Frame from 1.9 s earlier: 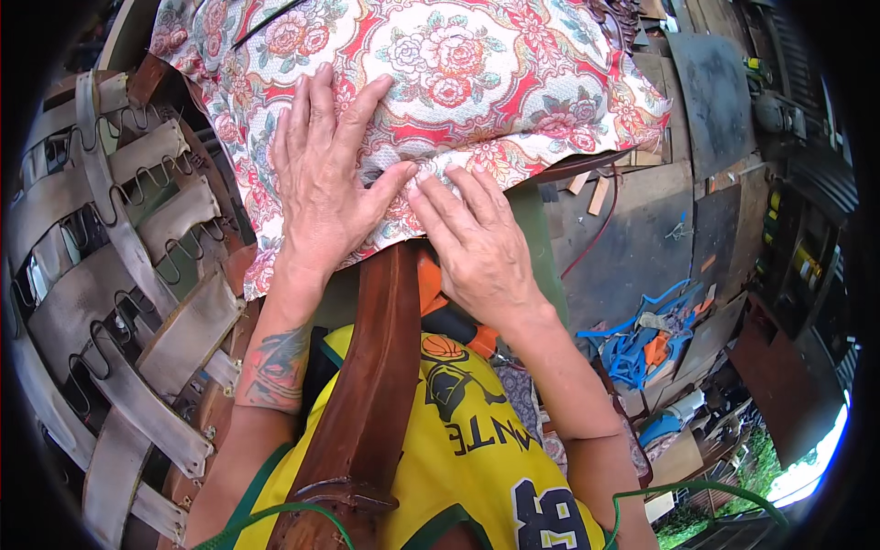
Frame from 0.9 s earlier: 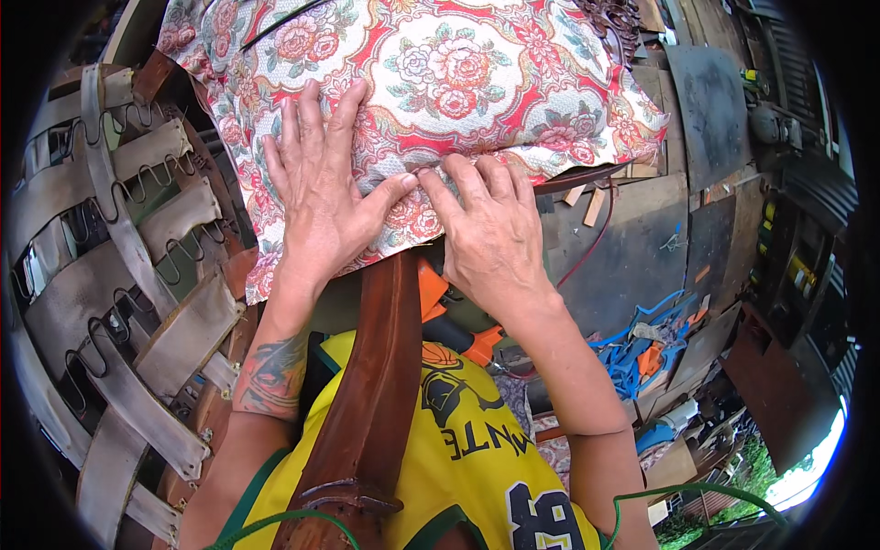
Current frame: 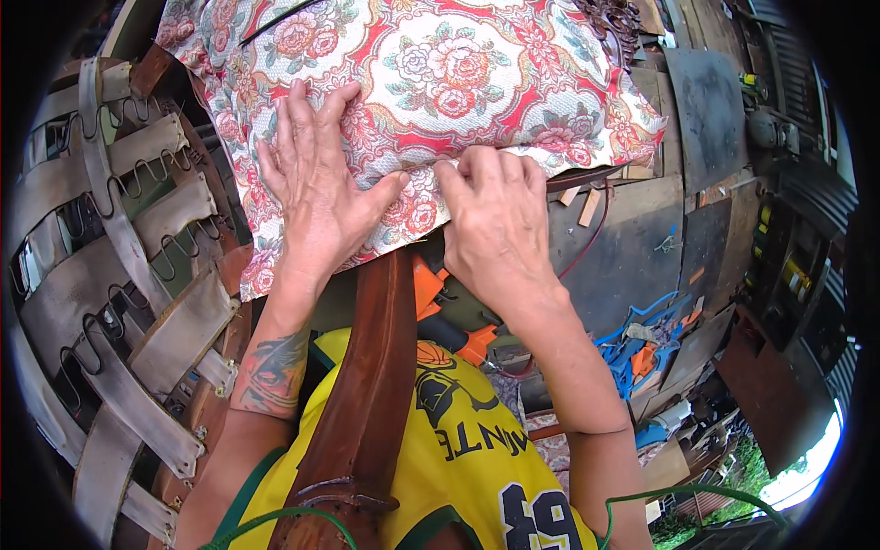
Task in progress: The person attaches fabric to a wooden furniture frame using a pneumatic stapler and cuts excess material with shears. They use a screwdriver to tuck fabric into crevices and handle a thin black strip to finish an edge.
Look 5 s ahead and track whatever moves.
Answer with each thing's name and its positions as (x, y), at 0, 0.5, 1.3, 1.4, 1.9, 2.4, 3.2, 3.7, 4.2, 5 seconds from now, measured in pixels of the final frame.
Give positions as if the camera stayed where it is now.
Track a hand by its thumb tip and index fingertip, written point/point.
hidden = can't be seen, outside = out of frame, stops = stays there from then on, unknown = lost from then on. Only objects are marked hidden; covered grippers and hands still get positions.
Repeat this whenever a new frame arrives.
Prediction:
orange and black pneumatic stapler: (443, 319) (443, 319) (443, 319) (443, 319) (443, 319) (524, 303) (494, 217) (469, 169) (472, 77) (478, 191)
right hand: (455, 212)/(447, 171) (434, 217)/(428, 175) (426, 215)/(421, 170) (431, 216)/(423, 171) (416, 326)/(447, 268) (508, 319)/(522, 280) (430, 205)/(453, 199) (414, 155)/(433, 159) (465, 160)/(473, 162) (441, 187)/(461, 188)

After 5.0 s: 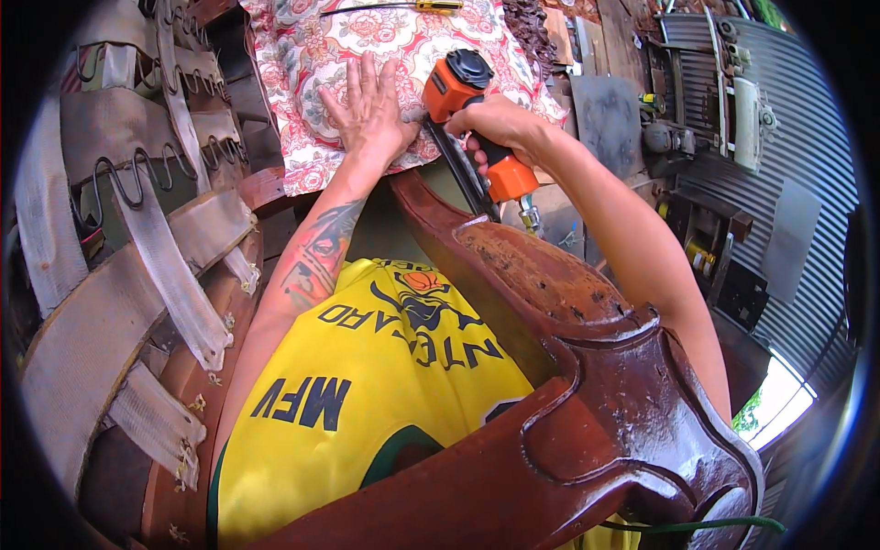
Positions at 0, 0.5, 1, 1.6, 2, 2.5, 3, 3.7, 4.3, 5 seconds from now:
orange and black pneumatic stapler: (474, 131) (469, 122) (531, 170) (458, 217) stops
yellow-handled screwdriver: (401, 5) (401, 5) (401, 5) (401, 5) (401, 5) (401, 5) (406, 13) (472, 183) (465, 190) (480, 182)
left hand: (411, 128)/(392, 58) (407, 127)/(392, 58) (411, 125)/(392, 57) (415, 126)/(395, 61) (396, 131)/(396, 69) (411, 136)/(397, 73) (387, 140)/(391, 80) (431, 159)/(434, 159) (419, 166)/(422, 145) (419, 174)/(429, 146)
right hand: (451, 129)/(458, 134) (440, 126)/(453, 131) (499, 181)/(505, 178) (439, 269)/(442, 231) (443, 269)/(436, 237) (493, 95)/(497, 95) (435, 33)/(438, 20) (480, 198)/(473, 211) (476, 199)/(464, 202) (482, 167)/(466, 186)

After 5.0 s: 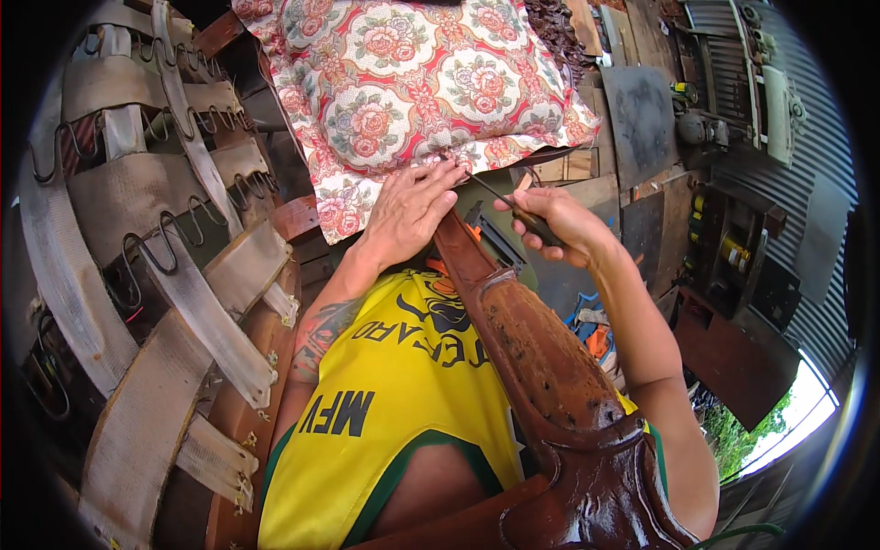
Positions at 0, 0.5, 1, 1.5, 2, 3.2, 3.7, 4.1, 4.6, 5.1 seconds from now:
yellow-handled screwdriver: (512, 205) (518, 173) (499, 175) (493, 184) (490, 182) (423, 45) outside stops
green and black long-nose pliers: outside outside outside outside outside outside outside (497, 201) (495, 185) (493, 184)
left hand: (450, 198)/(460, 166) (448, 204)/(456, 160) (438, 212)/(452, 162) (438, 212)/(453, 164) (440, 211)/(455, 166) (423, 165)/(428, 155) (431, 164)/(418, 141) (427, 164)/(400, 129) (422, 165)/(400, 137) (414, 174)/(408, 172)
right hand: (513, 189)/(498, 207) (515, 163)/(506, 170) (502, 191)/(489, 175) (505, 201)/(488, 177) (511, 209)/(491, 175) (438, 41)/(446, 35) (442, 2)/(460, 1) (491, 222)/(504, 237) (506, 212)/(517, 204) (510, 208)/(514, 208)

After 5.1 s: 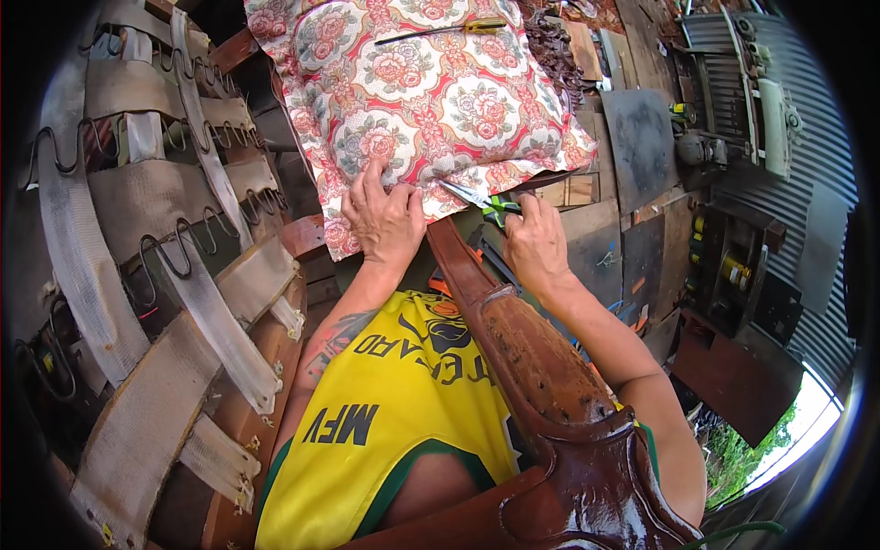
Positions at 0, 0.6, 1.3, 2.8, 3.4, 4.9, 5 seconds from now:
green and black long-nose pliers: (492, 205) (487, 209) (491, 204) (482, 219) (477, 226) (451, 117) (447, 107)
left hand: (418, 197)/(412, 195) (416, 193)/(410, 193) (424, 186)/(418, 182) (423, 186)/(418, 182) (424, 186)/(419, 182) (291, 145)/(282, 141) (285, 148)/(270, 146)
right hand: (510, 231)/(514, 231) (503, 235)/(509, 232) (494, 227)/(513, 222) (499, 212)/(513, 243) (501, 218)/(514, 254) (476, 150)/(495, 143) (467, 137)/(484, 126)

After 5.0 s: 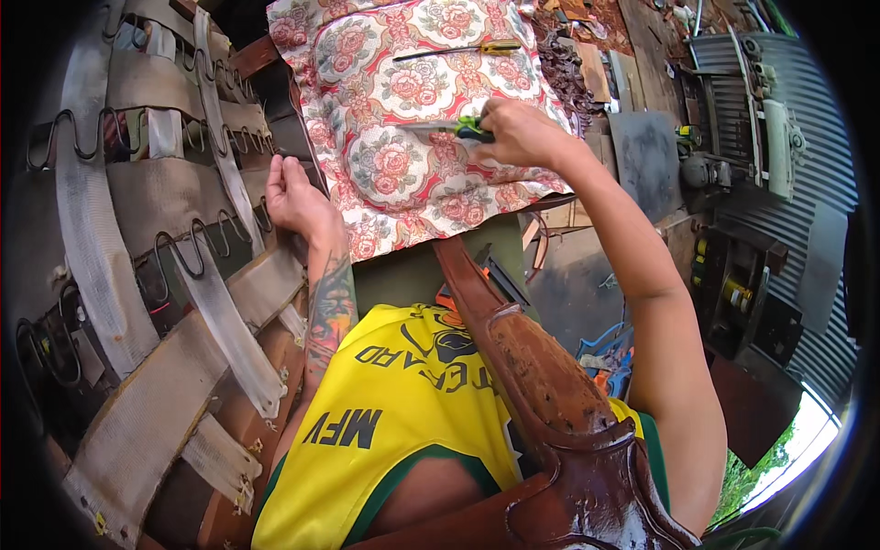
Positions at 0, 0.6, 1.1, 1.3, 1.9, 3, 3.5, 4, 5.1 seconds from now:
green and black long-nose pliers: (461, 126) (440, 81) stops
left hand: (299, 157)/(285, 154) (380, 166)/(352, 148) (443, 210)/(383, 141) (443, 210)/(391, 138) (448, 195)/(409, 130) (443, 197)/(401, 135) (434, 213)/(440, 205) (432, 217)/(446, 200) (427, 219)/(445, 199)
right hand: (478, 157)/(496, 147) (478, 165)/(476, 156) (476, 230)/(456, 201) (474, 229)/(454, 202) (473, 234)/(454, 208) (474, 220)/(456, 196) (468, 219)/(454, 198) (468, 220)/(456, 197) (478, 211)/(460, 201)

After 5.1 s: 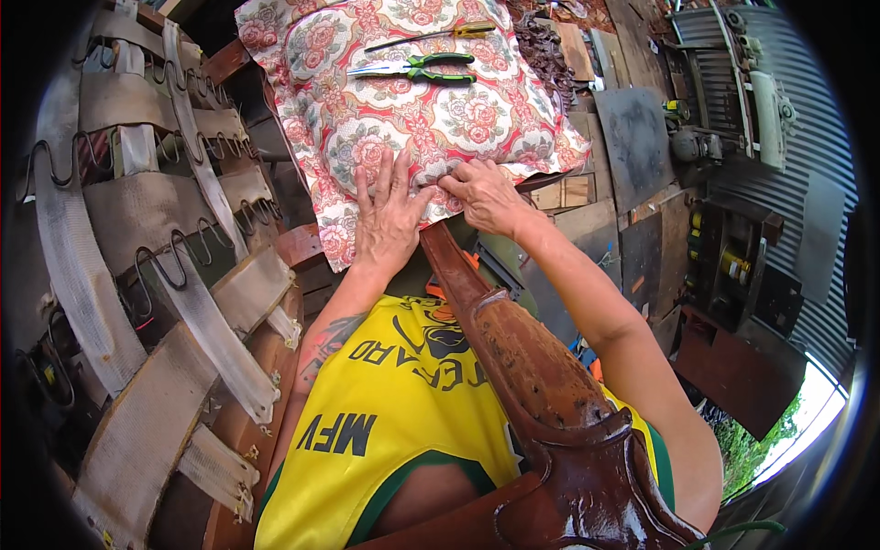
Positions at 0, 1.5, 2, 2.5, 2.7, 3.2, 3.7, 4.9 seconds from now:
right hand: (464, 197)/(445, 188) (445, 179)/(456, 160) (446, 179)/(455, 160) (471, 180)/(463, 170) (466, 194)/(451, 181) (463, 202)/(447, 179) (451, 203)/(433, 187) (469, 298)/(480, 262)

